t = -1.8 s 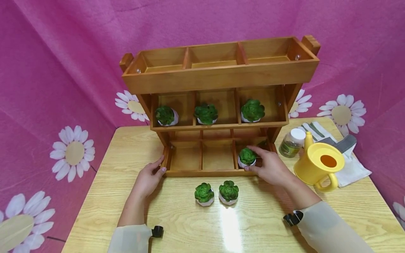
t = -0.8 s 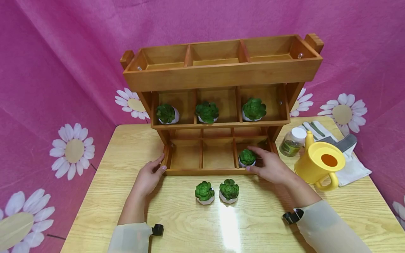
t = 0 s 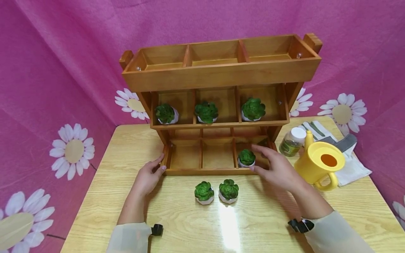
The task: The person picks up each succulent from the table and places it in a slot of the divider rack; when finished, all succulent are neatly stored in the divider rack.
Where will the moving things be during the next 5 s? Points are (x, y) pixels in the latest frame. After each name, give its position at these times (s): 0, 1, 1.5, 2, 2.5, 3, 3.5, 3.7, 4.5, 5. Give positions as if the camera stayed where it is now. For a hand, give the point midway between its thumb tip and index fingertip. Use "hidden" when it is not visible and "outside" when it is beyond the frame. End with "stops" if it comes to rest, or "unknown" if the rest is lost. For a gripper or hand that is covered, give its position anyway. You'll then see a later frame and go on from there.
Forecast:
small green succulent in white pot: (228, 191) (228, 191) (228, 191) (229, 191) (227, 187) (222, 176) (215, 164) (213, 160) stops
right hand: (252, 155) (236, 182) (228, 187) (228, 188) (227, 184) (222, 174) (216, 162) (214, 157) stops

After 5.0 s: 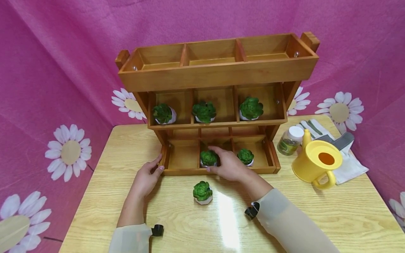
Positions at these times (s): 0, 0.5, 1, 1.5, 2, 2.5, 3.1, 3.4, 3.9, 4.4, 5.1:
small green succulent in white pot: (202, 193) (202, 193) (202, 193) (202, 193) (202, 193) (202, 193) (196, 186) (189, 176) (181, 162) (173, 158) (172, 160)
right hand: (210, 156) (213, 158) (217, 165) (212, 177) (206, 188) (204, 190) (198, 184) (192, 174) (183, 160) (177, 156) (177, 160)

